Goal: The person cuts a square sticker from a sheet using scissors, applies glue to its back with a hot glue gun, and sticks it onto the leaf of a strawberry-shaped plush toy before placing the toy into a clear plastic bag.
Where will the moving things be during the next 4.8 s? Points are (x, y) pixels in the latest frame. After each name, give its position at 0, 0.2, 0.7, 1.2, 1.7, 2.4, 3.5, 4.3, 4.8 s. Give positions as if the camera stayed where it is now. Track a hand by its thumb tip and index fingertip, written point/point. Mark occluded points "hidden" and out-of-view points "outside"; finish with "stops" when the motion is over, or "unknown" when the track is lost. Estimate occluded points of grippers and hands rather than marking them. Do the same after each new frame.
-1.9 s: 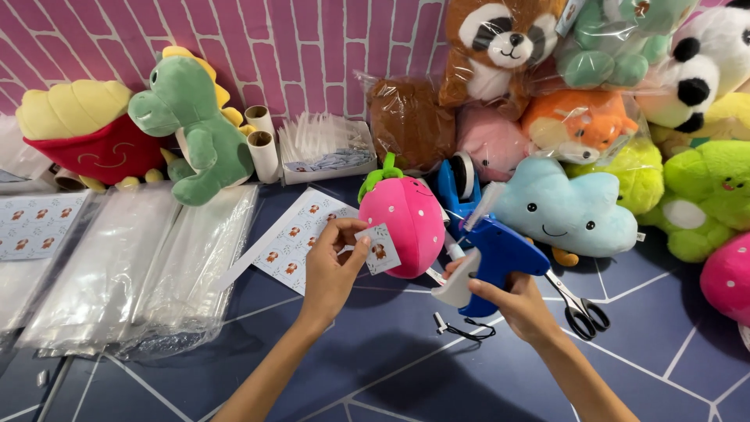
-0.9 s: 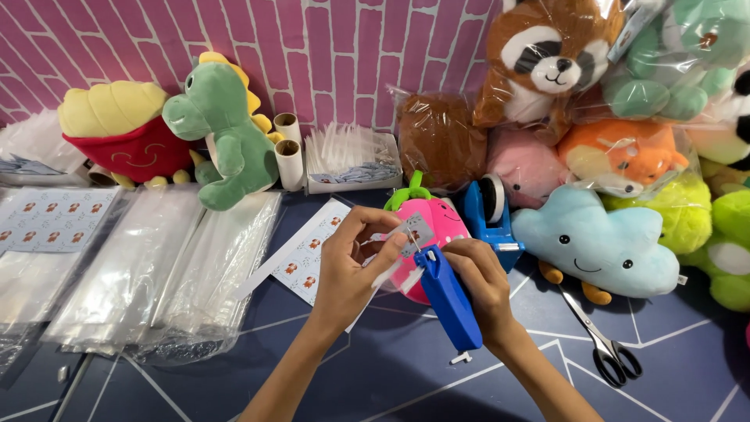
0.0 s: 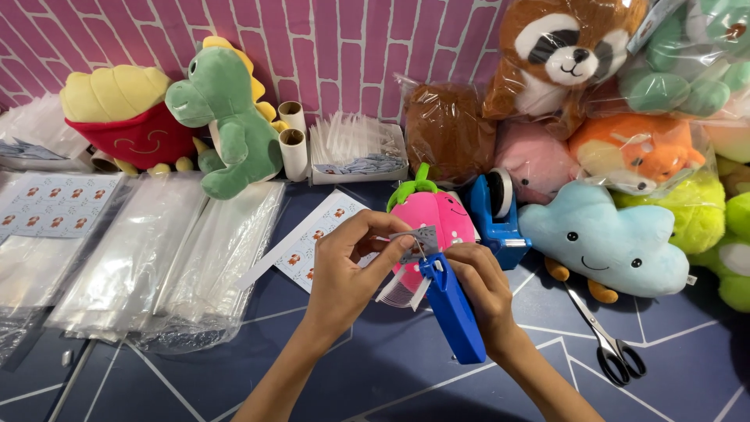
pink strawberry plush toy: (435, 237) (435, 237) (435, 237) (435, 237) (435, 237) (435, 237) (435, 239) (420, 259) (422, 278)
blue and white tagging gun: (451, 307) (452, 308) (451, 309) (447, 309) (448, 309) (457, 291) (513, 210) (504, 226) (493, 230)
small square printed sticker tag: (417, 244) (417, 245) (416, 246) (409, 235) (415, 230) (427, 236) (483, 195) (469, 207) (458, 211)
left hand: (410, 239)/(409, 234) (409, 240)/(408, 236) (408, 240)/(407, 237) (404, 237)/(409, 236) (406, 236)/(409, 232) (408, 244)/(426, 233) (417, 233)/(421, 223) (405, 223)/(404, 206) (412, 244)/(419, 205)
right hand: (427, 289)/(439, 261) (431, 284)/(440, 263) (429, 286)/(439, 264) (427, 281)/(435, 276) (424, 283)/(433, 265) (428, 273)/(431, 261) (488, 214)/(490, 227) (468, 237)/(474, 227) (463, 235)/(467, 227)

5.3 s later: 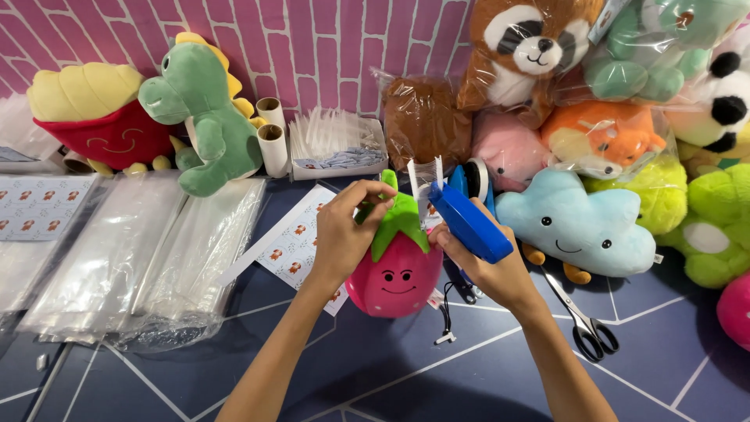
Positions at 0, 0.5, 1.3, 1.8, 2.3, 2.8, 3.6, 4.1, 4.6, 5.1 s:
pink strawberry plush toy: (395, 260) (384, 248) (386, 257) (385, 255) (385, 258) stops
blue and white tagging gun: (469, 223) (457, 236) (453, 237) (448, 240) (437, 248) stops
small square printed sticker tag: (429, 206) hidden hidden (416, 198) (426, 206) (427, 205) (427, 205) (429, 205) stops
left hand: (394, 203)/(398, 196) (389, 203)/(397, 176) (382, 192)/(384, 183) (385, 204)/(391, 168) (394, 202)/(401, 173) (393, 198)/(387, 180) (387, 199)/(391, 189) (391, 200)/(397, 192) (400, 213)/(405, 202) (403, 214)/(409, 195)
right hand: (438, 232)/(440, 226) (438, 233)/(440, 217) (424, 238)/(427, 230) (423, 241)/(426, 232) (418, 250)/(425, 222) (416, 250)/(425, 221) (417, 249)/(427, 226) (414, 250)/(426, 220) stops

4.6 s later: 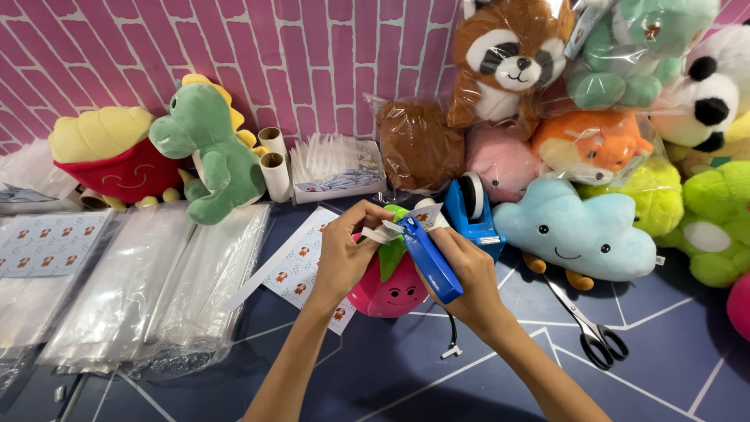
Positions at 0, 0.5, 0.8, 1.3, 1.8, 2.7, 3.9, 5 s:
pink strawberry plush toy: (389, 274) (387, 277) (387, 279) (384, 276) (377, 274) (373, 274) (364, 265) (368, 258)
blue and white tagging gun: (430, 259) (430, 261) (431, 262) (421, 255) (405, 250) (399, 248) (391, 263) (519, 314)
small square printed sticker tag: (425, 217) (425, 217) (425, 218) (421, 213) (411, 209) (405, 202) (376, 206) (379, 212)
left hand: (395, 230)/(398, 219) (397, 231)/(401, 213) (395, 231)/(402, 212) (388, 228)/(397, 212) (376, 222)/(382, 205) (370, 217)/(374, 202) (347, 212)/(352, 205) (349, 205)/(357, 190)
right hand: (412, 261)/(421, 232) (410, 261)/(421, 234) (411, 258)/(422, 236) (401, 251)/(419, 236) (394, 249)/(411, 230) (392, 250)/(405, 228) (399, 266)/(399, 239) (507, 283)/(504, 295)

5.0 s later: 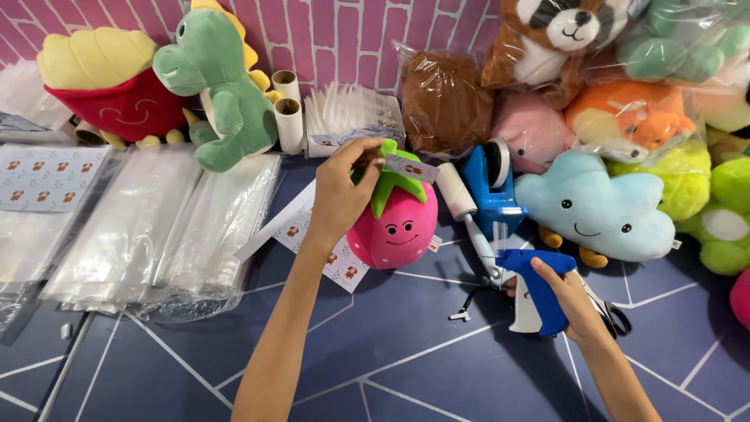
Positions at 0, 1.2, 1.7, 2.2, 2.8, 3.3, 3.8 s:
blue and white tagging gun: (539, 285) (574, 306) stops
small square printed sticker tag: (410, 169) (411, 160) (406, 181) (397, 195) (392, 181) (409, 183) (407, 158)
left hand: (378, 159)/(389, 143) (386, 156)/(387, 143) (381, 156)/(390, 147) (387, 154)/(394, 144) (387, 153)/(376, 149) (378, 192)/(380, 154) (393, 193)/(371, 147)
right hand: (527, 253)/(519, 266) (412, 161)/(407, 139) (415, 181)/(417, 160) (428, 181)/(431, 179) (412, 201)/(418, 177) (426, 192)/(435, 179) (443, 182)/(435, 171)

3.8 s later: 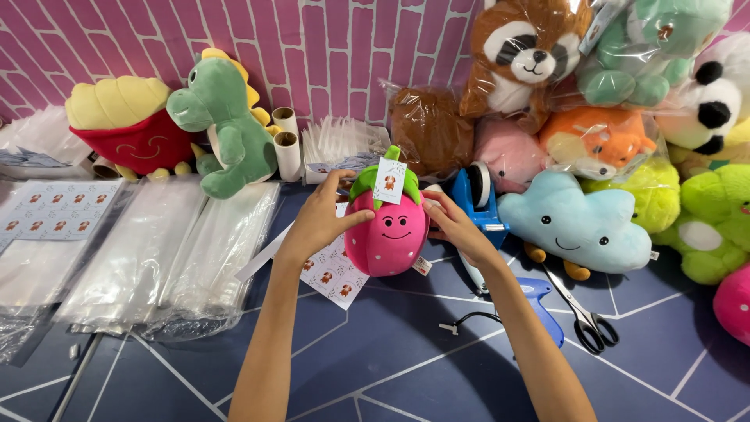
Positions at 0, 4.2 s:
pink strawberry plush toy: (386, 223) (401, 186)
small square printed sticker tag: (389, 181) (411, 145)
left hand: (375, 212)/(356, 172) (304, 285)/(288, 260)
right hand: (424, 201)/(417, 192) outside

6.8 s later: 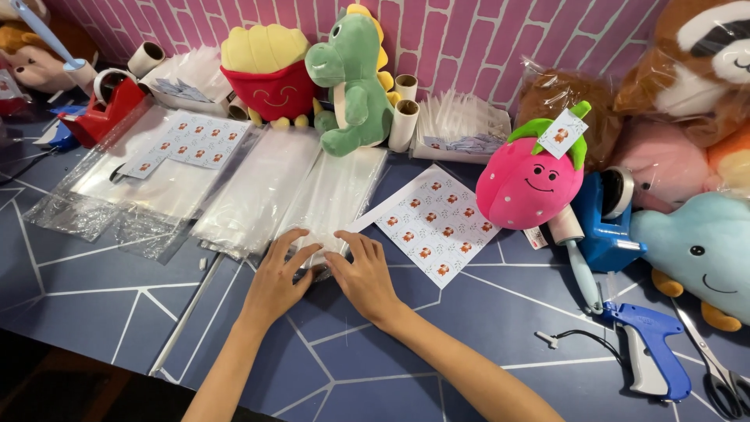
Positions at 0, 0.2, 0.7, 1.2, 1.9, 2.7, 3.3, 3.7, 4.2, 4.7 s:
clear plastic bag: hidden hidden hidden hidden (329, 218) (334, 218) (342, 230) (356, 244) (378, 300) (461, 275)
left hand: (309, 269)/(317, 250) (311, 263)/(318, 249) (311, 264)/(317, 244) (313, 265)/(318, 244) (298, 255)/(300, 234) (304, 248)/(310, 230) (321, 230)/(326, 215) (313, 235)/(330, 209) (304, 233)/(311, 206) (295, 251)/(308, 216)
right hand: (329, 261)/(330, 256) (332, 259)/(337, 257) (335, 258)/(337, 259) (334, 260)/(338, 260) (322, 273)/(324, 274) (333, 276)/(330, 278) (361, 270)/(360, 273) (396, 243)/(395, 244) (480, 281)/(480, 278) (557, 266)/(552, 263)

